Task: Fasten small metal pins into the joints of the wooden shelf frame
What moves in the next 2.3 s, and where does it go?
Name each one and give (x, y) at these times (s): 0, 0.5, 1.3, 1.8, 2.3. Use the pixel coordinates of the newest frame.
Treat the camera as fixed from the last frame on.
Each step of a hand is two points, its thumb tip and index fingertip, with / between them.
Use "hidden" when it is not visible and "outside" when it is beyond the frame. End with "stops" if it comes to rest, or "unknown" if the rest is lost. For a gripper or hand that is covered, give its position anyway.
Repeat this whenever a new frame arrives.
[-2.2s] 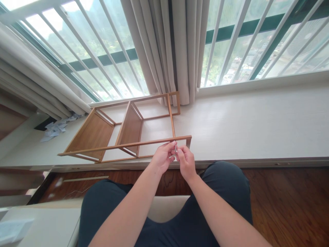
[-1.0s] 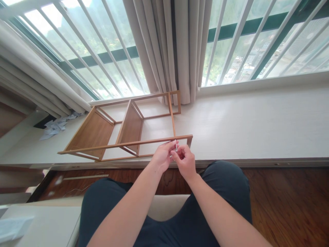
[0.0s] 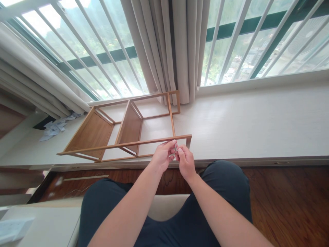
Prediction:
right hand: (180, 148)/(177, 155) (178, 149)/(179, 156) (173, 152)/(179, 156) stops

